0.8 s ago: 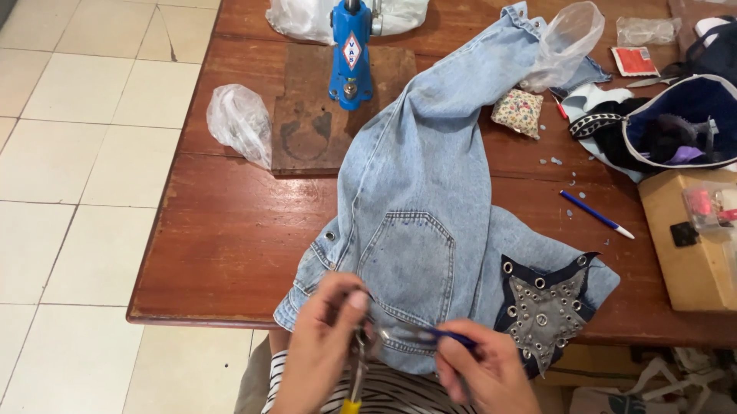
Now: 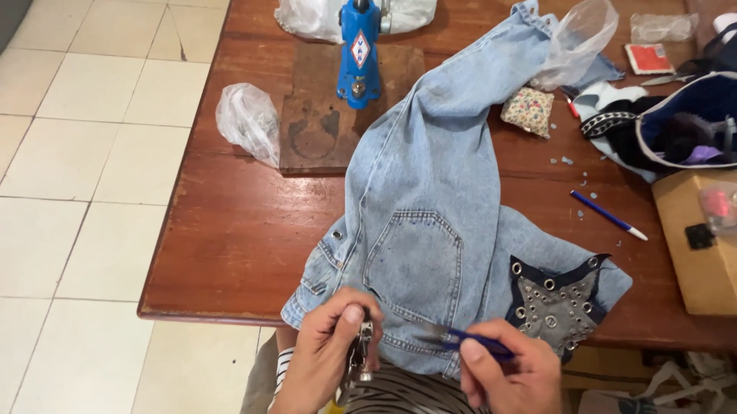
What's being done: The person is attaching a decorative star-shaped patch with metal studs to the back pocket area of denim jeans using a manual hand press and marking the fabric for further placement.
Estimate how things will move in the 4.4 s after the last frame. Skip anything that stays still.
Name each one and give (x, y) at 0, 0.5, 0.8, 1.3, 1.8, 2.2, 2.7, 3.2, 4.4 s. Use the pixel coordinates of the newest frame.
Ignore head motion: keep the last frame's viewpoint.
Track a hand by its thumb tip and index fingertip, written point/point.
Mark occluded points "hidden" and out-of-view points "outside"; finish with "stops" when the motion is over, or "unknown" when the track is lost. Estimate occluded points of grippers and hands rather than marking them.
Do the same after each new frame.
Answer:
yellow-handled hole punch pliers: (357, 359) (364, 364) (356, 368) (347, 367) (339, 360) (356, 393) (358, 399) (361, 410) (360, 413)
blue thread snips: (463, 340) (441, 368) (439, 367) (420, 345) (432, 353) (446, 342) (427, 344) (405, 338) (421, 343)
left hand: (357, 306)/(379, 321) (371, 317)/(385, 336) (372, 321)/(382, 338) (370, 320)/(369, 341) (344, 311)/(361, 335) (358, 339)/(375, 363) (367, 351)/(376, 369) (378, 365)/(381, 387) (374, 356)/(376, 383)
right hand: (464, 342)/(457, 353) (437, 360)/(439, 370) (436, 359)/(439, 368) (425, 342)/(419, 358) (434, 352)/(429, 363) (445, 337)/(446, 335) (428, 335)/(430, 339) (405, 319)/(401, 324) (425, 332)/(421, 330)

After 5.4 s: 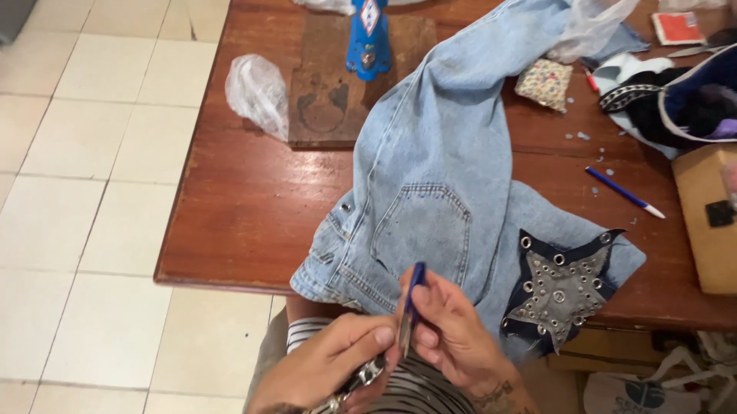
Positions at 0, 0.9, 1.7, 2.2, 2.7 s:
yellow-handled hole punch pliers: (351, 385) (360, 389) (356, 384) (355, 367) (360, 369)
blue thread snips: (411, 307) (409, 310) (421, 311) (443, 346) (462, 321)
left hand: (397, 334)/(390, 377) (404, 341)/(411, 376) (401, 336)/(413, 370) (372, 317)/(379, 328) (372, 322)/(388, 334)
right hand: (414, 296)/(406, 296) (408, 299)/(404, 308) (431, 303)/(417, 304) (390, 345)/(389, 328) (431, 313)/(429, 329)

